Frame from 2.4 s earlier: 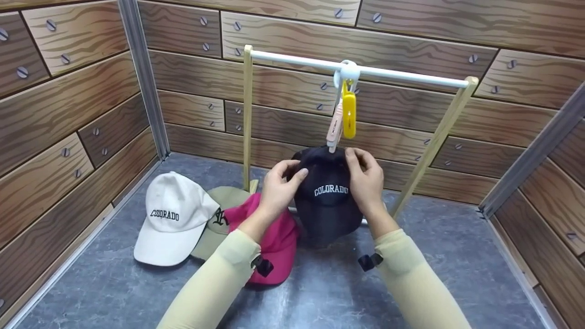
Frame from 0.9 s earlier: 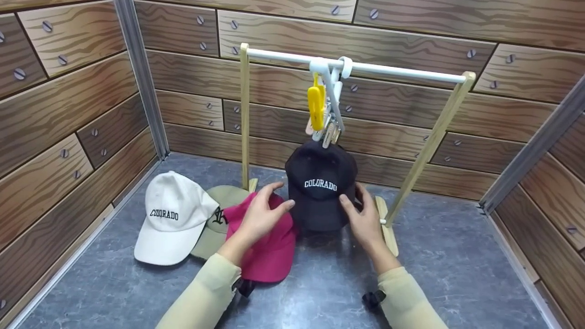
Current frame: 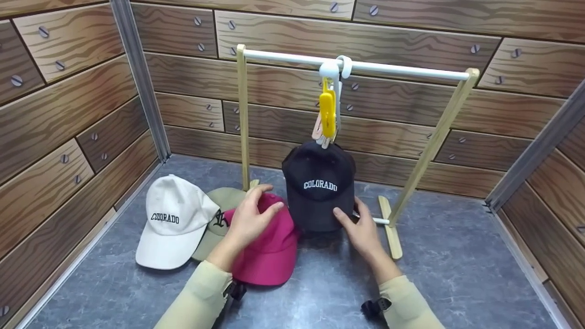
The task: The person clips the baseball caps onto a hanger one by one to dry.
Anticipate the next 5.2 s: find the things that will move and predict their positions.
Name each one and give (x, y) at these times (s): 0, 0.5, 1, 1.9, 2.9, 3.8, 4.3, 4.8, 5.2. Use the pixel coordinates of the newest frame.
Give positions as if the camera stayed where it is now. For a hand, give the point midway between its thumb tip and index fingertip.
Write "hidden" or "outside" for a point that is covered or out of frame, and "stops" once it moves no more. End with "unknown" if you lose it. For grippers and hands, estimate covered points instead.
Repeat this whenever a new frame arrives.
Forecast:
left hand: (286, 199) (281, 198) (274, 199) (270, 201) (266, 204) (267, 206) (266, 208) stops
right hand: (351, 206) (346, 210) (337, 218) (317, 233) (302, 235) (292, 227) stops

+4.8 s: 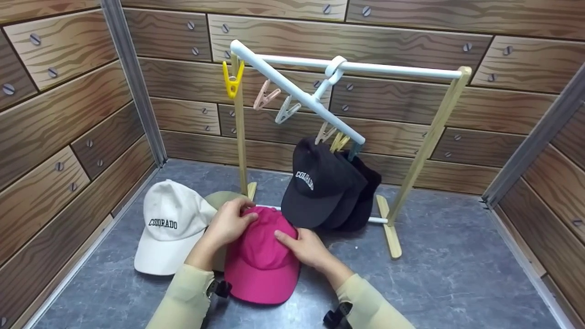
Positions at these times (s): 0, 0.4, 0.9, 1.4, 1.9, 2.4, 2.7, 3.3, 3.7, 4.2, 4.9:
pink baseball cap: (262, 254) (263, 256) (260, 259) (258, 260) (256, 261) (263, 251) (270, 245) (280, 236) (281, 233) (283, 229) (285, 219)
left hand: (266, 213) (266, 214) (266, 213) (264, 214) (262, 213) (266, 206) (268, 203) (274, 197) (276, 195) (278, 191) (281, 183)
right hand: (287, 231) (287, 229) (285, 233) (283, 238) (279, 241) (289, 231) (292, 221) (298, 209) (300, 206) (301, 202) (304, 194)

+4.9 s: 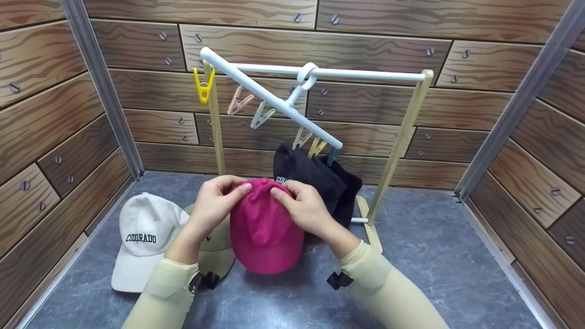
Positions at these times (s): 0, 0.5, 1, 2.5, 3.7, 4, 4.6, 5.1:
pink baseball cap: (266, 225) (266, 217) (267, 210) (263, 200) (261, 196) stops
left hand: (261, 190) (261, 182) (262, 176) (259, 162) (257, 155) stops
right hand: (284, 199) (284, 190) (284, 184) (282, 174) (272, 140) (270, 133) (264, 127) (265, 124)

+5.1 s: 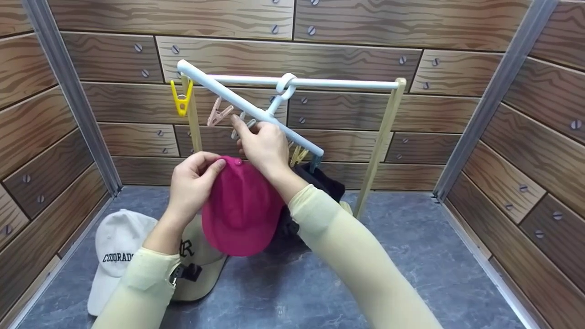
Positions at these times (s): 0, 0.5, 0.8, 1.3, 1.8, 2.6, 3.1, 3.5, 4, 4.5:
pink baseball cap: (240, 207) (239, 207) (240, 207) (240, 206) (241, 205) (244, 205) (249, 206) (253, 208) (256, 208) (259, 210)
pale blue hanger with clips: (265, 118) (266, 117) (266, 118) (271, 121) (273, 122) stops
left hand: (236, 165) (236, 166) (236, 166) (236, 166) (236, 164) (239, 164) (242, 162) (243, 160) stops
right hand: (245, 134) (247, 133) (249, 134) (255, 138) (262, 143) (265, 146) (271, 148) (271, 148) (276, 148) (277, 149)

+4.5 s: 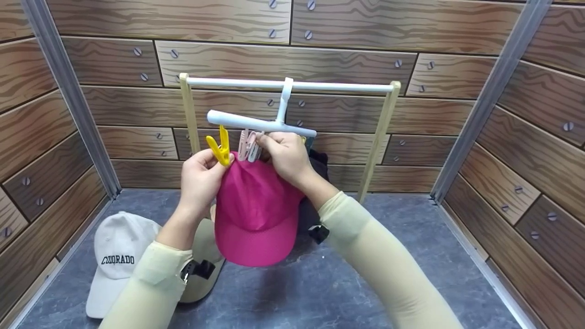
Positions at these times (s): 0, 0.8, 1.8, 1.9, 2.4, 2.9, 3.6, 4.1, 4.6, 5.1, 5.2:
pink baseball cap: (257, 212) (261, 208) (263, 204) (264, 205) (271, 207) (272, 206) (272, 208) (273, 210) (272, 203) stops
left hand: (244, 160) (248, 160) (254, 170) (255, 172) (260, 180) (258, 188) (251, 197) (250, 203) (251, 210) (256, 218) (257, 220)
right hand: (274, 152) (276, 151) (275, 164) (276, 165) (281, 167) (288, 173) (299, 186) (308, 193) (311, 202) (308, 213) (309, 215)

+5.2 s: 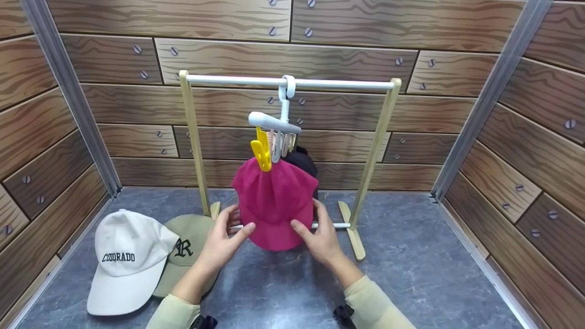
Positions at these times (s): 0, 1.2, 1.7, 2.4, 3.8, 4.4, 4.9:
pink baseball cap: (275, 203) (273, 201) (274, 201) (261, 192) stops
left hand: (257, 218) (262, 232) (259, 231) (242, 234) (210, 224) (197, 219) (196, 218)
right hand: (309, 213) (299, 228) (292, 238) (281, 260) (242, 261) (231, 248) (225, 244)

